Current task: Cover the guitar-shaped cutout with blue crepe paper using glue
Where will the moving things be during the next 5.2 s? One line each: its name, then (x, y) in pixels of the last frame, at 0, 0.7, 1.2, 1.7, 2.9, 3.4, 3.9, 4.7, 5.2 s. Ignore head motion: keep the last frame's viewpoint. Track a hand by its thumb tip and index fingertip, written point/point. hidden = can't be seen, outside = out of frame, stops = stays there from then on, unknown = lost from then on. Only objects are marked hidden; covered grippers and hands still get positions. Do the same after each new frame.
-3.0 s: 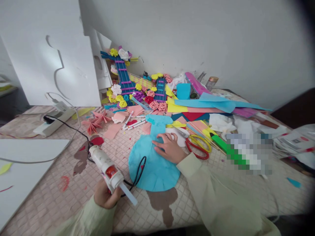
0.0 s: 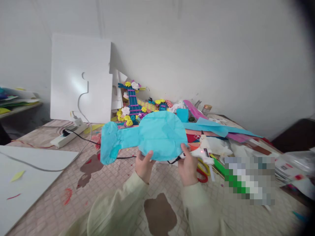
blue paper-covered guitar cutout: (145, 137) (145, 139) (142, 138) (144, 137) (147, 134) (144, 132) (141, 131) (139, 129) (144, 137)
white hot glue gun: (201, 154) (201, 155) (199, 153) (201, 151) (200, 153) (197, 151) (193, 154) (191, 153) (201, 152)
left hand: (152, 150)/(147, 145) (144, 150)/(143, 150) (143, 152)/(141, 153) (145, 151)/(143, 150) (149, 156)/(147, 155) (147, 154)/(146, 155) (144, 153)/(146, 152) (144, 154)/(145, 155) (142, 145)/(142, 144)
right hand: (182, 143)/(185, 143) (183, 146)/(185, 141) (182, 146)/(183, 141) (185, 145)/(185, 142) (185, 146)/(185, 141) (182, 147)/(182, 141) (178, 148)/(178, 143) (176, 150)/(177, 144) (183, 147)/(184, 142)

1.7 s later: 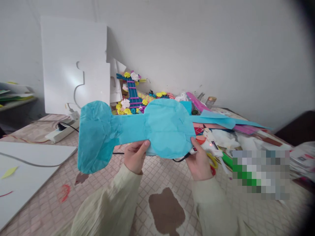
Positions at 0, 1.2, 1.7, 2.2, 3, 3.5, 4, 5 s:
blue paper-covered guitar cutout: (148, 128) (150, 125) (146, 123) (144, 121) (142, 119) (147, 129) (119, 120) (119, 118)
white hot glue gun: (208, 144) (207, 146) (204, 144) (199, 146) (197, 145) (208, 145) (179, 142) (152, 147)
left hand: (149, 143)/(146, 142) (154, 148)/(151, 147) (152, 146)/(150, 148) (148, 145)/(150, 144) (149, 146)/(150, 147) (145, 137)/(145, 136) (121, 127)/(117, 123) (121, 127)/(117, 123)
right hand: (192, 137)/(191, 134) (192, 138)/(192, 133) (188, 139)/(188, 133) (184, 141)/(184, 135) (182, 142)/(182, 136) (189, 139)/(191, 134) (173, 141)/(168, 147) (173, 142)/(179, 149)

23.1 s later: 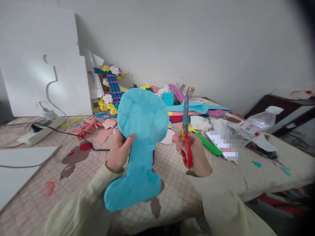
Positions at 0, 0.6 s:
blue paper-covered guitar cutout: (142, 139) (132, 143)
red and yellow scissors: (186, 134) (161, 137)
left hand: (134, 133)/(131, 123) (123, 135)/(119, 128)
right hand: (171, 138)/(177, 139) (153, 142)/(160, 140)

